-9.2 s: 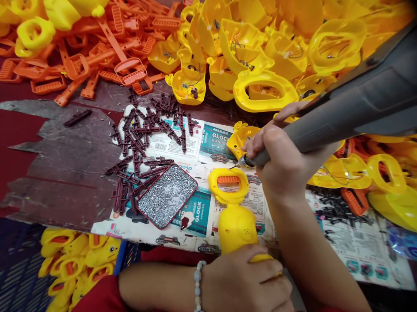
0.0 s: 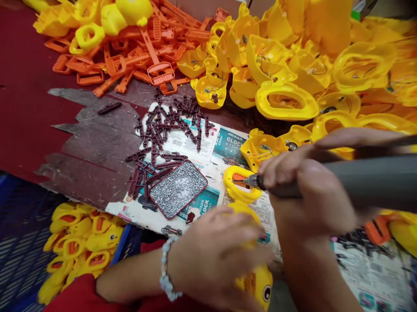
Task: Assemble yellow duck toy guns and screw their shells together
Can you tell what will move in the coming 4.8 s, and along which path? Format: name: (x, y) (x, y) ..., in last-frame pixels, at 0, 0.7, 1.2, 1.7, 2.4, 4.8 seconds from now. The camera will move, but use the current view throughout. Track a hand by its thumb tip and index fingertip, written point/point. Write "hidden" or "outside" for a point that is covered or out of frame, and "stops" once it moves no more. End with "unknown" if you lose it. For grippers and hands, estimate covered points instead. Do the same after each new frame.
yellow duck toy gun: (248, 234) (238, 228) (212, 237) (153, 255) (182, 210) hidden
left hand: (273, 292)/(268, 250) (279, 299)/(269, 291) unknown

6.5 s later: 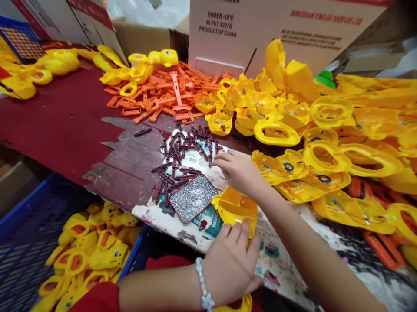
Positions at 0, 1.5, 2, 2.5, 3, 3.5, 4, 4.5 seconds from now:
yellow duck shell half: (236, 217) (235, 217) (234, 217) (233, 217) (233, 216) (232, 217) (245, 234) (252, 233)
small dark brown plastic pin: hidden hidden (254, 176) (249, 197) (253, 198) (251, 200) (254, 205) (262, 206)
left hand: (267, 280)/(259, 234) (266, 278)/(257, 232) (266, 277)/(258, 232) (266, 277)/(259, 231) (265, 274)/(259, 232) (266, 272)/(257, 230) (243, 241)/(243, 225) (194, 112)/(191, 106)
right hand: (223, 168)/(215, 170) (214, 164)/(208, 164) (255, 174)/(253, 170) (254, 198)/(251, 200) (259, 200)/(252, 201) (254, 202)/(250, 204) (256, 207)/(250, 201) (280, 218)/(273, 202)

